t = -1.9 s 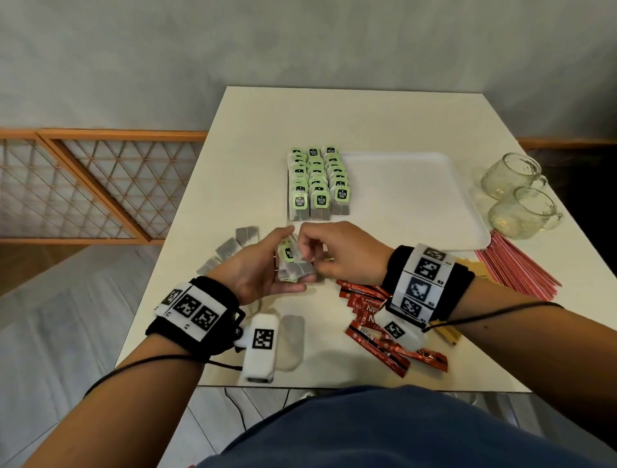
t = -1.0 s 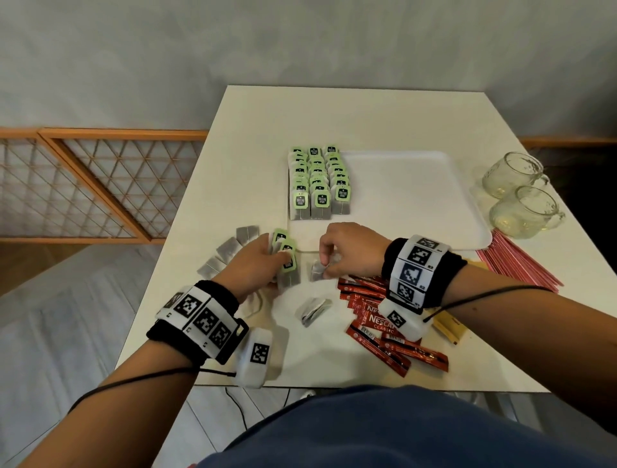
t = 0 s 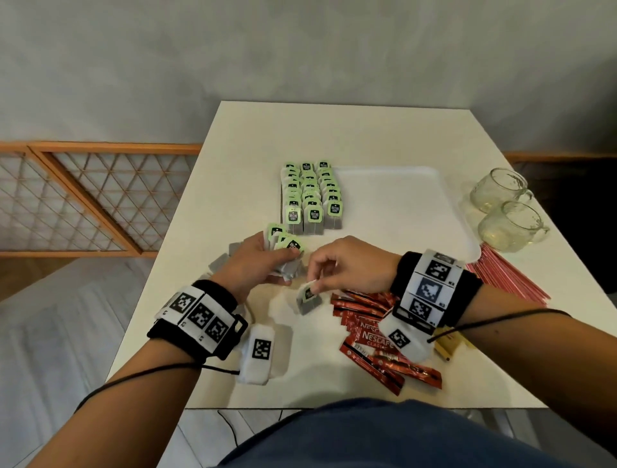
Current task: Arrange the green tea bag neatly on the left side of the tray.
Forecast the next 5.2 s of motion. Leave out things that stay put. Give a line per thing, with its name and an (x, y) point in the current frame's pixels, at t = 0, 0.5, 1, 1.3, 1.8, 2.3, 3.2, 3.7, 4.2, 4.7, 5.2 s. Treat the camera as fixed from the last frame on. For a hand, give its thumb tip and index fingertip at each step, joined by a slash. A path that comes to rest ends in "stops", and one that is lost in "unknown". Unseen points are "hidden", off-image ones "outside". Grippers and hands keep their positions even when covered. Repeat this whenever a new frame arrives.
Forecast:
bunch of green-tagged tea bags: (284, 251) (286, 221) (293, 222) (296, 222) (278, 219) (257, 224) (256, 217) (268, 225) (292, 217) hidden hidden
green-tagged tea bag: (308, 297) (339, 227) (334, 219) (334, 218) (335, 216) (335, 216) (335, 216) (335, 216) (335, 216) (335, 216) hidden
green-tagged tea bag: hidden hidden hidden (312, 224) (312, 210) (296, 226) (294, 223) (294, 223) (294, 223) (294, 223) hidden
green-tagged tea bag: hidden hidden hidden hidden hidden hidden (320, 214) (314, 225) stops
green-tagged tea bag: hidden hidden hidden hidden hidden hidden hidden hidden (315, 227) (344, 233) (337, 226)
left hand: (299, 252)/(294, 248) (298, 222)/(294, 215) (308, 224)/(304, 212) (308, 219)/(308, 209) (285, 219)/(286, 216) (267, 224)/(264, 223) (273, 218)/(268, 217) (267, 223)/(273, 224) (310, 222)/(310, 211) (283, 219)/(294, 215) (295, 230)/(300, 228)
right hand: (310, 290)/(311, 284) (341, 220)/(340, 215) (331, 203)/(335, 199) (316, 217)/(317, 214) (320, 199)/(318, 193) (301, 220)/(297, 211) (326, 204)/(327, 205) (315, 216)/(317, 215) (319, 218)/(318, 213) (346, 228)/(343, 221) (338, 220)/(338, 211)

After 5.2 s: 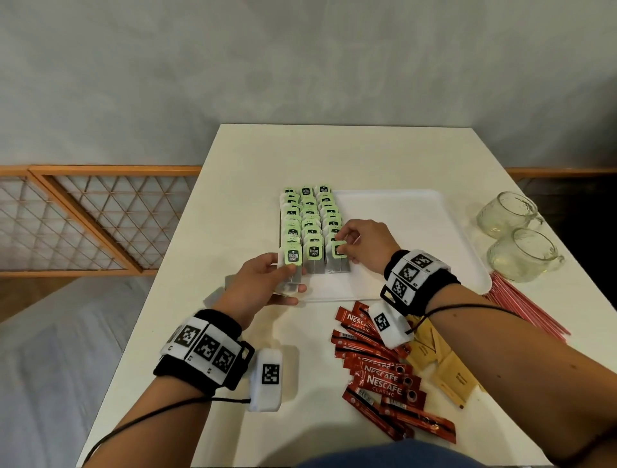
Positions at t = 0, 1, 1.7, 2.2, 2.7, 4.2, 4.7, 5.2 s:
green-tagged tea bag: hidden (259, 258) (293, 241) (317, 266) (318, 267) hidden hidden (316, 265)
bunch of pale tea bags: (216, 297) (216, 297) (216, 297) (216, 297) (216, 297) (306, 284) (322, 279) (330, 279)
left hand: (294, 265)/(299, 262) (256, 253)/(261, 245) (281, 228)/(301, 242) (268, 251)/(271, 246) (217, 349)/(204, 282) (300, 264)/(315, 275) (321, 281)/(323, 271) (257, 299)/(254, 261)
right hand: (339, 250)/(339, 240) (297, 266)/(298, 259) (294, 244)/(304, 238) (320, 250)/(324, 255) (314, 251)/(317, 250) (314, 292)/(305, 284) (328, 273)/(320, 258) (333, 268)/(327, 262)

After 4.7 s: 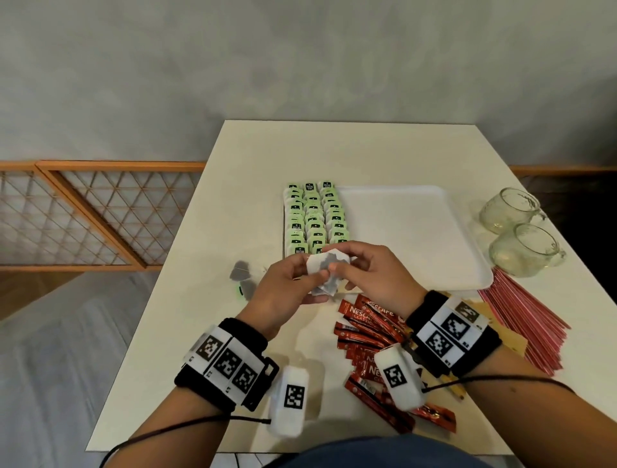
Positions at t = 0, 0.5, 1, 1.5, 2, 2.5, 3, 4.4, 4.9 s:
bunch of pale tea bags: (327, 270) (335, 269) (333, 272) (325, 269) (326, 250) (315, 255) (308, 261) (267, 263) (280, 258)
left hand: (326, 272)/(327, 263) (262, 291)/(259, 254) (262, 286)/(252, 286) (316, 261)/(321, 255) (331, 246)/(326, 260) (329, 242)/(325, 254) (318, 245)/(324, 248) (269, 250)/(278, 251) (300, 273)/(301, 251)
right hand: (332, 265)/(324, 250) (337, 261)/(331, 254) (334, 263)/(332, 256) (331, 252)/(323, 249) (333, 234)/(339, 231) (338, 256)/(333, 236) (340, 255)/(337, 239) (351, 256)/(352, 249) (328, 237)/(330, 238)

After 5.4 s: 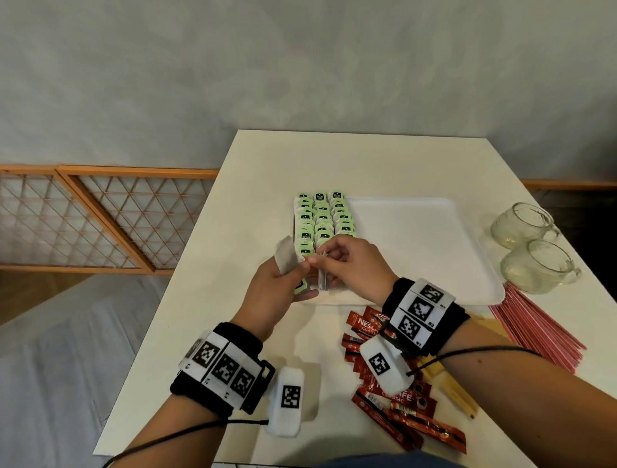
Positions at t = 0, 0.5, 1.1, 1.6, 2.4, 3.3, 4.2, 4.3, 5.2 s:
bunch of pale tea bags: (289, 262) (258, 260) (286, 273) (295, 261) (286, 256) (265, 259) (270, 257) (267, 251) hidden
green-tagged tea bag: (323, 271) (309, 282) (305, 277) stops
green-tagged tea bag: hidden hidden hidden (324, 248) (317, 261) (336, 255) (331, 270) (331, 273) (330, 280)
left hand: (306, 262)/(316, 261) (276, 264)/(279, 263) (304, 279)/(308, 279) (314, 266)/(316, 252) (309, 252)/(311, 256) (271, 257)/(278, 250) (280, 261)/(281, 250) (281, 256)/(278, 245) (289, 243)/(291, 246)
right hand: (310, 259)/(317, 253) (312, 275)/(311, 267) (288, 252)/(291, 248) (325, 244)/(333, 247) (316, 239)/(316, 242) (342, 238)/(336, 238) (340, 256)/(340, 256) (339, 270)/(338, 269) (323, 251)/(324, 247)

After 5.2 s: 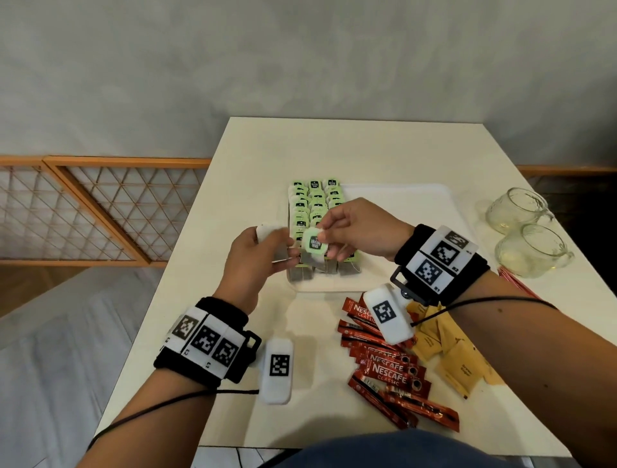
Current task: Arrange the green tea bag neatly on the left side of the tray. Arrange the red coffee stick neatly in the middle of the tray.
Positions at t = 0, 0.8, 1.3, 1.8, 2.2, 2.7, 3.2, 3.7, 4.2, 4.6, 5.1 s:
green-tagged tea bag: (314, 246) (326, 265) (326, 265) (326, 265) (326, 263) (323, 269) stops
green-tagged tea bag: (271, 238) (302, 238) (323, 232) (336, 236) (352, 266) stops
bunch of red coffee sticks: (358, 312) (358, 312) (358, 312) (358, 312) (358, 312) (358, 312) (406, 319) (409, 310) (422, 286) (417, 254) (386, 208)
red Nescafe coffee stick: hidden hidden hidden hidden hidden hidden hidden hidden hidden (461, 261) (460, 223)
left hand: (284, 230)/(286, 233) (308, 247)/(292, 228) (339, 239)/(317, 221) (326, 233)/(323, 230) (329, 256)/(330, 242) (326, 251)/(321, 244) (381, 336)/(391, 293) (385, 317)/(381, 297) (393, 292)/(385, 283) (395, 274)/(380, 270) (390, 233)/(375, 241)
right hand: (318, 238)/(319, 234) (307, 232)/(312, 234) (327, 219)/(332, 227) (338, 233)/(345, 229) (355, 268)/(359, 257) (358, 265)/(365, 245) (396, 337)/(398, 301) (395, 332)/(395, 307) (402, 288)/(402, 290) (414, 257)/(413, 265) (407, 233)/(402, 235)

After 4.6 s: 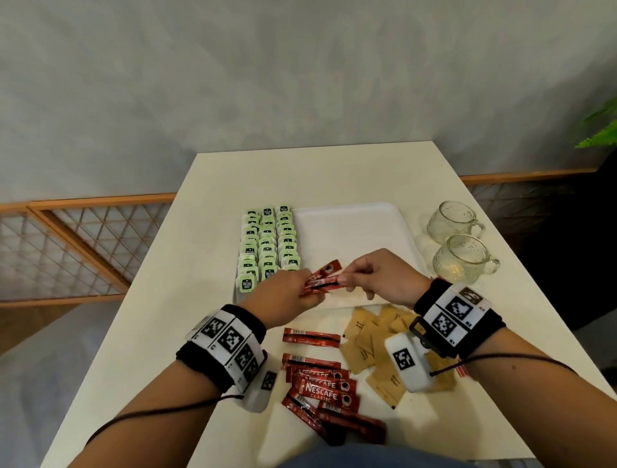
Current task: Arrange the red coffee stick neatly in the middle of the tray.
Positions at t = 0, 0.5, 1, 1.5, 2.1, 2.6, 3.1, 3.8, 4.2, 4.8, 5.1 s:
bunch of red coffee sticks: (322, 276) (283, 237) (277, 228) (263, 203) (271, 196) (280, 206) (272, 210) (263, 203) (265, 206) (264, 215) (282, 225)
red Nescafe coffee stick: (328, 284) (312, 255) (313, 235) (304, 209) (306, 204) (289, 195) stops
red Nescafe coffee stick: hidden hidden hidden hidden hidden (298, 213) (316, 220) (311, 215) (314, 223) (306, 216) (305, 214)
left hand: (324, 294)/(312, 291) (311, 257)/(300, 265) (307, 248)/(297, 257) (286, 220)/(277, 232) (284, 223)/(286, 229) (299, 222)/(303, 233) (302, 225)/(291, 235) (292, 211)/(281, 226) (288, 217)/(285, 223) (289, 232)/(294, 241) (309, 243)/(312, 249)
right hand: (338, 277)/(341, 284) (328, 256)/(326, 257) (329, 257)/(330, 228) (335, 216)/(331, 217) (325, 213)/(328, 212) (303, 198)/(303, 208) (327, 215)/(323, 221) (334, 214)/(334, 217) (325, 220)/(333, 227) (315, 207)/(321, 213) (305, 229)/(305, 231)

